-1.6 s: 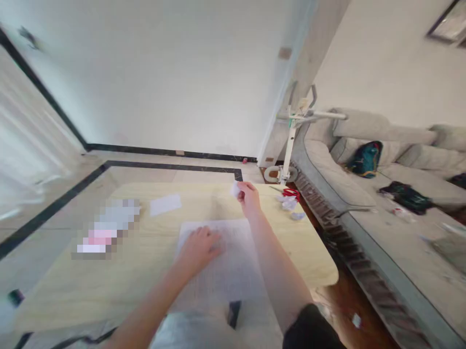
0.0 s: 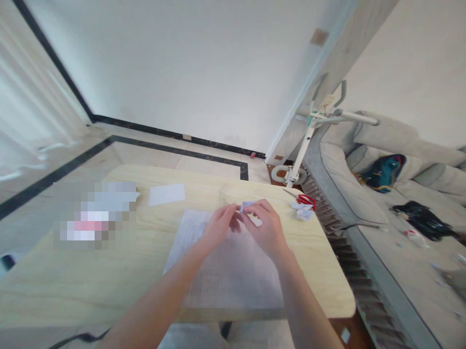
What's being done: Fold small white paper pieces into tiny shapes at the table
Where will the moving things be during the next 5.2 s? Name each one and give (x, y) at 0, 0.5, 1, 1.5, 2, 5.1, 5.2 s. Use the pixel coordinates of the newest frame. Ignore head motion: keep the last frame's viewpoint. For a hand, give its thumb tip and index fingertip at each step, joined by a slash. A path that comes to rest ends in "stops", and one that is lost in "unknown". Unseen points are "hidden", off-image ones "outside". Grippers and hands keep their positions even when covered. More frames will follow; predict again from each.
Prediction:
small folded white paper shape: (248, 210) (235, 202) (240, 206) (242, 207) (243, 208) (247, 211) (248, 211)
left hand: (236, 205)/(243, 215) (238, 208)/(234, 194) (242, 215)/(240, 202) (241, 210)/(241, 204) (242, 211)/(242, 206) (108, 190)/(81, 170) (114, 193)/(91, 173)
right hand: (245, 214)/(242, 214) (243, 206)/(242, 207) (245, 208)/(244, 210) (246, 210)/(247, 212) (247, 210)/(248, 213) (252, 203)/(249, 205) (252, 203)/(250, 205)

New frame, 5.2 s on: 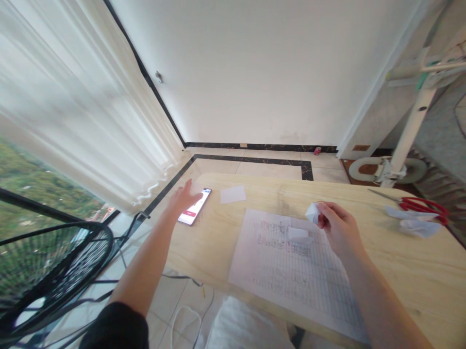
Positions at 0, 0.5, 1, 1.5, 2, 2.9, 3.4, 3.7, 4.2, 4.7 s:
small folded white paper shape: (313, 213) (314, 212) (331, 207) (455, 246) (437, 249) (439, 262) stops
small folded white paper piece: (298, 235) (298, 235) (298, 235) (298, 235) (297, 233) (302, 198) (294, 196) (292, 205) (291, 208) (291, 210)
left hand: (202, 193)/(190, 180) (212, 200)/(200, 191) (226, 194)/(217, 179) (298, 238)/(290, 221) (308, 249)/(296, 228) (299, 201)/(297, 200) (290, 200)/(292, 198) (290, 205)/(290, 206) (287, 203)/(288, 203) (286, 202)/(287, 205)
right hand: (319, 205)/(316, 208) (323, 204)/(319, 208) (338, 195)/(333, 203) (442, 244)/(444, 251) (428, 251)/(435, 255) (313, 202)/(314, 198) (297, 200)/(297, 203) (298, 202)/(297, 206) (296, 204)/(295, 207) (294, 204)/(294, 209)

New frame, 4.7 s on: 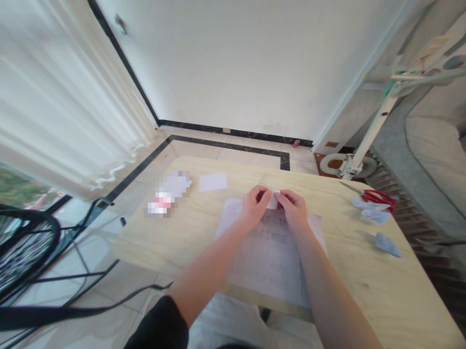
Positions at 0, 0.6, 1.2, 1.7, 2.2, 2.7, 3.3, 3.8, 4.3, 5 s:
small folded white paper piece: (273, 200) (275, 200) (277, 199) (271, 198) (249, 177) (224, 171) (259, 193) (273, 206) (273, 199) (283, 205)
large printed paper sheet: (268, 248) (268, 248) (268, 248) (265, 247) (302, 182) (320, 215) (280, 234) (267, 238) stops
left hand: (270, 192)/(270, 195) (270, 192)/(271, 193) (268, 191)/(269, 193) (267, 191)/(269, 192) (240, 166)/(241, 168) (217, 156)/(218, 160) (255, 181)/(257, 185) (268, 196)/(269, 200) (266, 190)/(266, 192) (275, 196)/(273, 197)
right hand: (277, 194)/(276, 199) (277, 194)/(277, 201) (277, 193)/(274, 198) (320, 220)/(318, 220) (407, 160)/(398, 160) (384, 184)/(382, 181) (325, 204)/(324, 203) (320, 208)/(320, 203) (288, 186)/(283, 185) (279, 199)/(278, 200)

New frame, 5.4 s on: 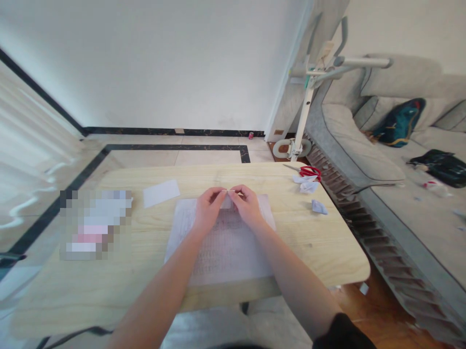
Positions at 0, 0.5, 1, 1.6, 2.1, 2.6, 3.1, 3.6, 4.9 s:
small folded white paper piece: (226, 200) (226, 200) (225, 202) (226, 202) (229, 213) (224, 197) (226, 196) (227, 194) (226, 199)
left hand: (226, 192)/(228, 192) (225, 192)/(226, 193) (223, 193)/(225, 194) (225, 193)/(226, 195) (233, 203)/(230, 208) (224, 186)/(225, 191) (225, 187)/(227, 189) (225, 186)/(228, 186) (226, 189)/(227, 193)
right hand: (231, 192)/(231, 194) (230, 193)/(231, 196) (231, 193)/(232, 199) (231, 193)/(231, 199) (235, 202)/(235, 209) (229, 185)/(228, 192) (229, 189)/(230, 192) stops

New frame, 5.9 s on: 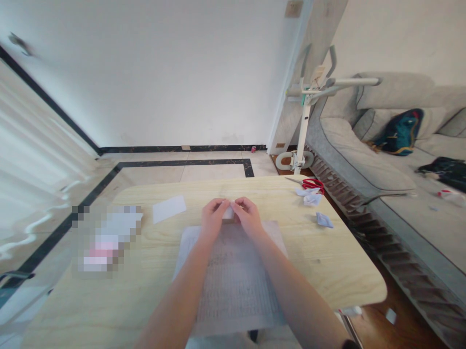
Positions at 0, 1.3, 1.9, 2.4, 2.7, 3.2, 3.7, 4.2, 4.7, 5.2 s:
small folded white paper piece: (229, 210) (232, 204) (231, 205) (228, 210) (227, 210) (227, 210) (226, 208) (233, 201) stops
left hand: (228, 201)/(230, 204) (232, 204)/(232, 212) (230, 204)/(231, 210) (228, 203)/(223, 213) (227, 203)/(223, 213) (227, 202)/(224, 214) (227, 201)/(223, 212) (228, 205)/(231, 208) (231, 204)/(232, 204) (229, 201)/(230, 200)

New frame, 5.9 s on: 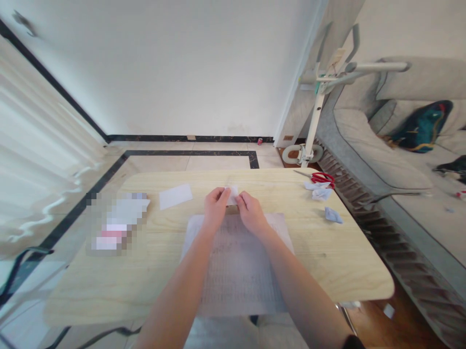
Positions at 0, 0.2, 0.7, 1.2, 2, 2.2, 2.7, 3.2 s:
small folded white paper piece: (233, 195) (234, 194) (238, 194) (236, 194) (242, 191) (240, 191) (242, 191) (238, 193)
left hand: (229, 189)/(230, 198) (229, 189)/(227, 190) (236, 194)/(237, 196) (230, 190)/(233, 192) (241, 194)/(241, 195) (236, 192)/(237, 193) (239, 194)/(242, 199) (232, 192)/(234, 191)
right hand: (237, 198)/(239, 207) (239, 197)/(241, 206) (233, 204)/(235, 210) (239, 198)/(239, 198) (246, 191)/(248, 193) (244, 192)/(245, 194) (247, 191)/(247, 192) (240, 195)/(239, 192)

